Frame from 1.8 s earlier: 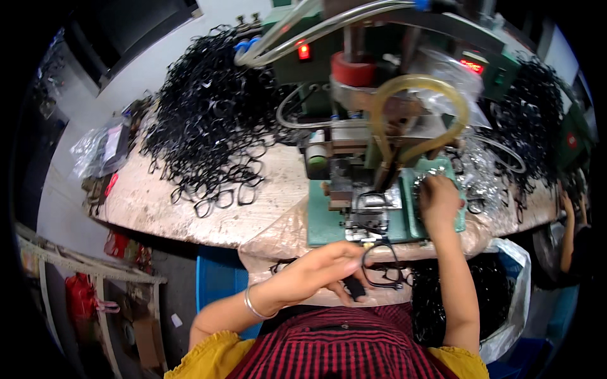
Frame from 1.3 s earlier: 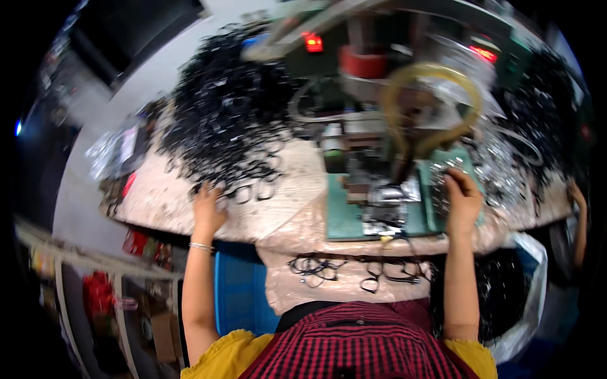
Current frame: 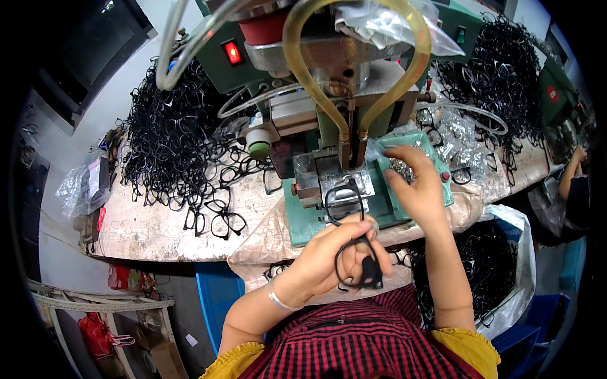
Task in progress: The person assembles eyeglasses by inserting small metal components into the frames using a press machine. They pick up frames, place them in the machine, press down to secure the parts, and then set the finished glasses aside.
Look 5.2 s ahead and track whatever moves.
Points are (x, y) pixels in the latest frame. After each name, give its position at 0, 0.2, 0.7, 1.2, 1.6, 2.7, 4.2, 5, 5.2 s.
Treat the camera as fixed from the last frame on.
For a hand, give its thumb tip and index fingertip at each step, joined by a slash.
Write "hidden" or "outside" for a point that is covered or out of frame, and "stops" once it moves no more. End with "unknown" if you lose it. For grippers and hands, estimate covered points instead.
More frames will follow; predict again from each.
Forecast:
black eyeglass frame: (224, 212) (224, 212) (224, 212) (225, 212) (213, 158) (355, 229) (354, 230) hidden hidden
black eyeglass frame: hidden hidden hidden hidden hidden hidden (230, 177) (334, 235) (253, 205)
left hand: (360, 222)/(369, 236) (363, 211)/(372, 223) (252, 243)/(254, 238) (211, 204)/(208, 213) (216, 164)/(219, 164) (361, 213)/(372, 226) (235, 174)/(236, 182) (327, 242)/(325, 235) (244, 226)/(247, 201)
right hand: (390, 177)/(393, 159) (416, 173)/(419, 164) (450, 154)/(448, 147) (418, 161)/(416, 153) (415, 194)/(412, 186) (415, 175)/(417, 168) (394, 185)/(397, 172) (353, 181)/(365, 144) (351, 178)/(368, 146)

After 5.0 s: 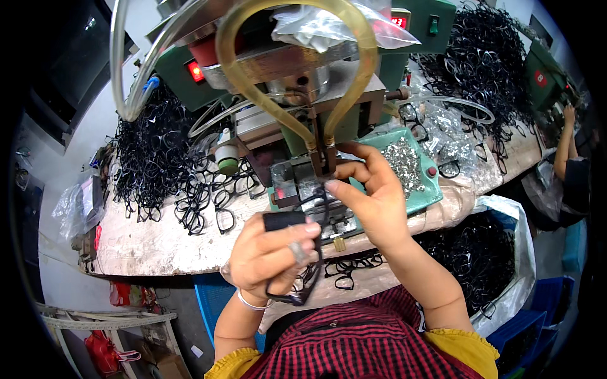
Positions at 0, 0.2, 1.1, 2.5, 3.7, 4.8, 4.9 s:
black eyeglass frame: (309, 244) (220, 222) (236, 213) (336, 238) (336, 238) hidden hidden
black eyeglass frame: hidden hidden hidden (163, 242) (215, 202) (339, 238) (338, 237)
left hand: (304, 251)/(301, 244) (215, 243)/(216, 218) (215, 222)/(215, 209) (285, 350)/(297, 353) (199, 207)/(200, 196) (323, 264)/(322, 253) (319, 270)/(315, 258)
right hand: (330, 186)/(340, 147) (328, 183)/(344, 149) (343, 183)/(352, 155) (408, 164)/(406, 156) (351, 174)/(352, 155) (387, 158)/(387, 150) (390, 156)/(390, 147)

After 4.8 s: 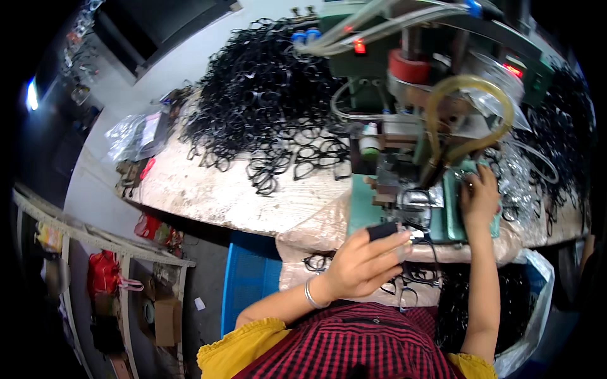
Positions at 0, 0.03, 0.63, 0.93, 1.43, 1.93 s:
black eyeglass frame: (264, 176) (264, 176) (269, 173) (277, 153) (321, 173) (403, 222)
left hand: (390, 260)/(397, 249) (383, 265)/(388, 252) (260, 172)/(269, 161) (277, 158)/(276, 145) (306, 172)/(309, 167) (383, 216)/(387, 217)
right hand: (465, 184)/(466, 176) (467, 183)/(469, 175) (481, 191)/(480, 185) (484, 236)/(486, 229) (434, 186)/(448, 166) (446, 201)/(451, 171)

